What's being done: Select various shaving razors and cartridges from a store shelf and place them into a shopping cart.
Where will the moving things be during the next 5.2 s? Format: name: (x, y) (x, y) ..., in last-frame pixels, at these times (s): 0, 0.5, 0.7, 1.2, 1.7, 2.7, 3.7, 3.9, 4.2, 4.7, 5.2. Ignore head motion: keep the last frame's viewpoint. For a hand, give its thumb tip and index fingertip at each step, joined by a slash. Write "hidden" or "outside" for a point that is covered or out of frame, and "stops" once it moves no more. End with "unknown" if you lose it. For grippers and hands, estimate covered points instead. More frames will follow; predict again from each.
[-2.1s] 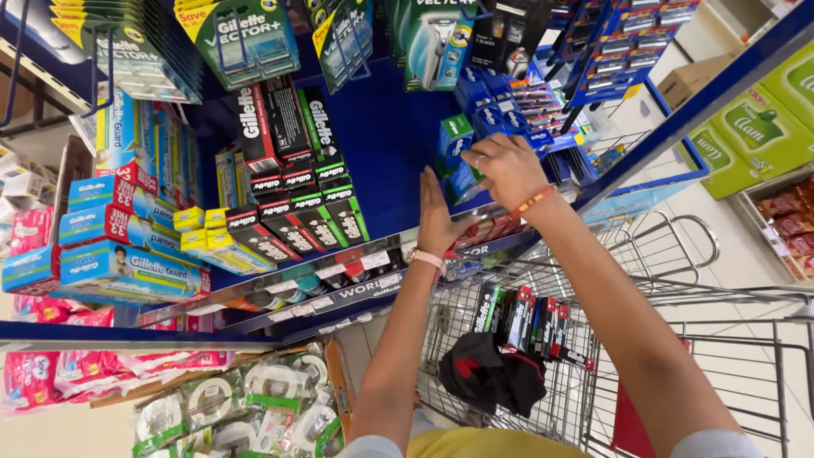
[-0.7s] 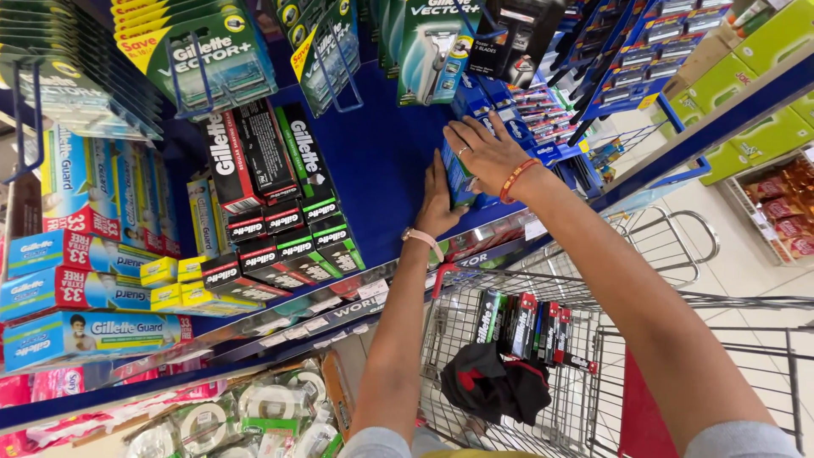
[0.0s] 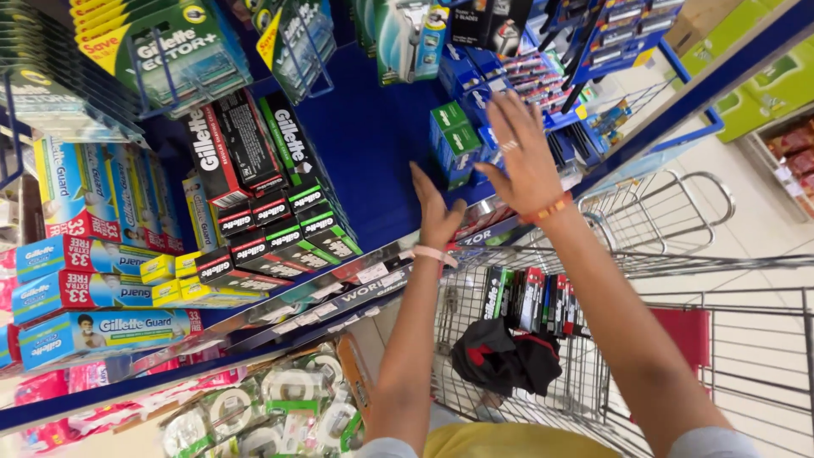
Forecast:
blue Gillette box with green ends: (539, 298) (539, 298) (539, 298) (539, 298) (543, 297) (582, 286) (488, 183) (471, 174) (465, 166) (458, 166) (456, 168)
left hand: (464, 203)/(419, 163) (558, 303)/(562, 285) (556, 323)/(556, 308) (550, 323)/(548, 301) (552, 302)/(549, 283) (592, 296)/(569, 264) (493, 215)/(427, 169) (481, 213)/(415, 159) (482, 201)/(423, 149) (480, 191)/(425, 139) (478, 199)/(428, 140)
right hand: (479, 173)/(488, 108) (565, 309)/(571, 297) (562, 324)/(567, 315) (550, 318)/(548, 309) (558, 314)/(558, 307) (565, 329)/(571, 319) (495, 200)/(484, 169) (485, 190)/(470, 159) (479, 180)/(466, 146) (482, 195)/(432, 106) (481, 186)/(432, 106)

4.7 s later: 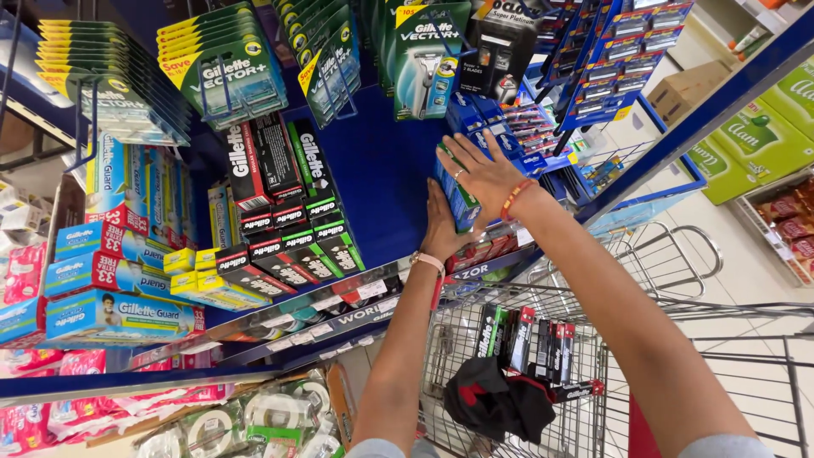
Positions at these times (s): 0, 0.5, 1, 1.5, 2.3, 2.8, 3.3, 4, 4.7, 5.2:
right hand: (484, 235)/(441, 149) (483, 226)/(440, 150) (508, 200)/(485, 154) (496, 202)/(477, 169) (507, 209)/(484, 147) (515, 189)/(499, 171) (515, 196)/(500, 174) (516, 206)/(501, 136) (535, 189)/(515, 167) (530, 202)/(512, 168)

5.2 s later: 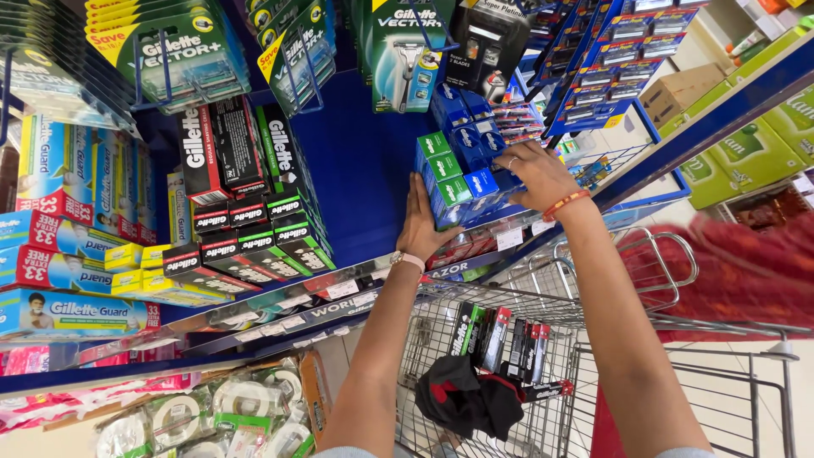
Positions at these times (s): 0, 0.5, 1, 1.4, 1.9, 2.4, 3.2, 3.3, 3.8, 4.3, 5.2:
black and red Gillette box: (546, 391) (546, 391) (546, 391) (546, 391) (546, 391) (546, 391) (543, 380) (544, 383) (558, 374) (537, 369) (380, 259)
left hand: (464, 233)/(414, 175) (463, 232)/(414, 174) (463, 232)/(413, 173) (463, 232)/(414, 173) (464, 230)/(412, 168) (500, 273)/(437, 233) (527, 400)/(523, 385) (528, 400)/(526, 380) (544, 397)/(543, 371) (509, 373)/(510, 361) (398, 265)/(379, 242)
right hand: (514, 201)/(498, 165) (501, 206)/(494, 178) (518, 193)/(500, 168) (520, 192)/(503, 170) (514, 205)/(506, 160) (517, 285)/(523, 270) (527, 393)/(526, 393) (528, 390)/(530, 393) (539, 383)/(537, 384) (541, 378)/(570, 355) (393, 291)/(410, 268)

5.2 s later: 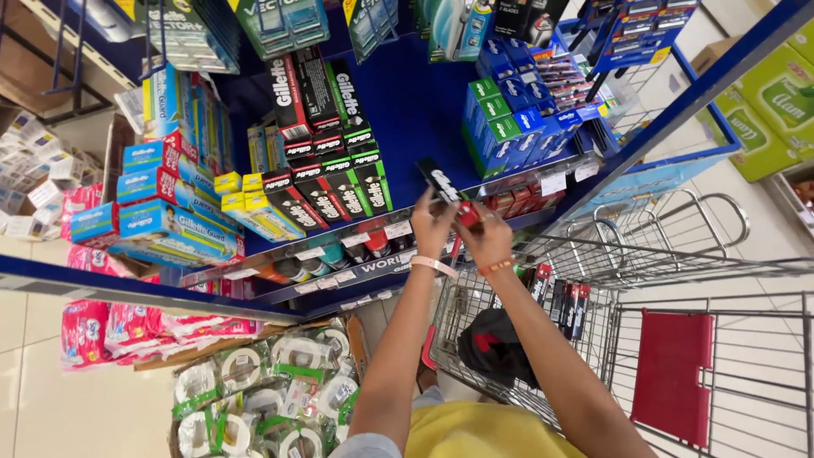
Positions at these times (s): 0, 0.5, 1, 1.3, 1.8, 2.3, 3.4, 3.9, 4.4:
black and red Gillette box: (446, 188) (424, 155) (419, 147) (421, 147) (426, 147) (437, 146) (451, 139) stops
left hand: (458, 203)/(439, 183) (442, 180)/(424, 163) (436, 194)/(420, 164) (435, 188)/(423, 164) (437, 188)/(429, 167) (446, 170)/(427, 155) (464, 163)/(449, 148) stops
right hand: (456, 221)/(473, 200) (447, 202)/(449, 178) (440, 190)/(441, 169) (443, 190)/(442, 171) (442, 191)/(444, 171) (449, 191)/(454, 178) (461, 199)/(465, 176) stops

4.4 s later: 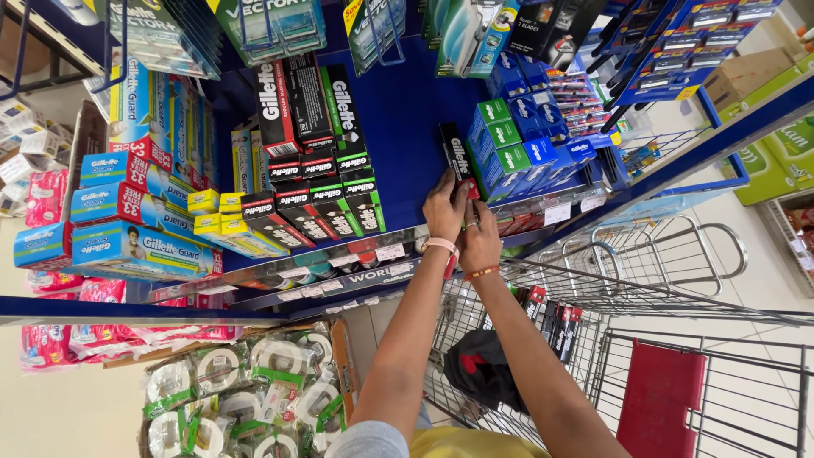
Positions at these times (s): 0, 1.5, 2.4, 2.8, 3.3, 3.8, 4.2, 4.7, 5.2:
black and red Gillette box: (458, 158) (476, 178) stops
black and red Gillette box: (571, 333) (571, 333) (563, 329) (575, 334) (586, 335) (577, 350) (575, 340) (526, 288) (481, 188)
left hand: (466, 183)/(452, 168) (577, 346)/(575, 339) (569, 347)/(555, 331) (576, 350)/(562, 339) (575, 325)/(586, 307) (520, 328)/(560, 317) (561, 363)/(578, 324) (525, 305)/(525, 290) (489, 214)/(483, 196)
right hand: (465, 230)/(470, 199) (580, 350)/(581, 347) (553, 348)/(553, 344) (569, 355)/(568, 352) (580, 370)/(601, 356) (601, 347)/(614, 325) (599, 332)/(619, 295) (530, 350)/(547, 314) (486, 249)/(501, 232)

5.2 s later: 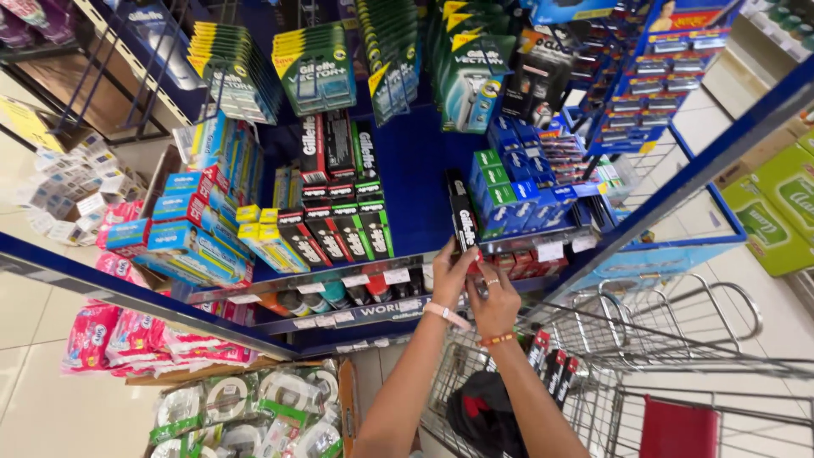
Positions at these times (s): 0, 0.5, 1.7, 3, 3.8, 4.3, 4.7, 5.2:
black and red Gillette box: (466, 225) (459, 198) (469, 201) (475, 221) stops
black and red Gillette box: (568, 379) (568, 379) (568, 379) (568, 379) (561, 383) (574, 377) (597, 389) (546, 351)
left hand: (475, 250)/(471, 236) (461, 209)/(450, 202) (461, 174)/(454, 163) (518, 297)/(513, 282) (552, 410)/(545, 397) (576, 402)/(565, 385) (582, 380)/(591, 390) (515, 339)/(524, 332)
right hand: (469, 279)/(480, 262) (461, 235)/(470, 219) (467, 234)/(473, 231) (535, 298)/(530, 296) (549, 406)/(557, 405) (565, 414)/(569, 406) (623, 395)/(642, 384) (571, 366)/(576, 347)

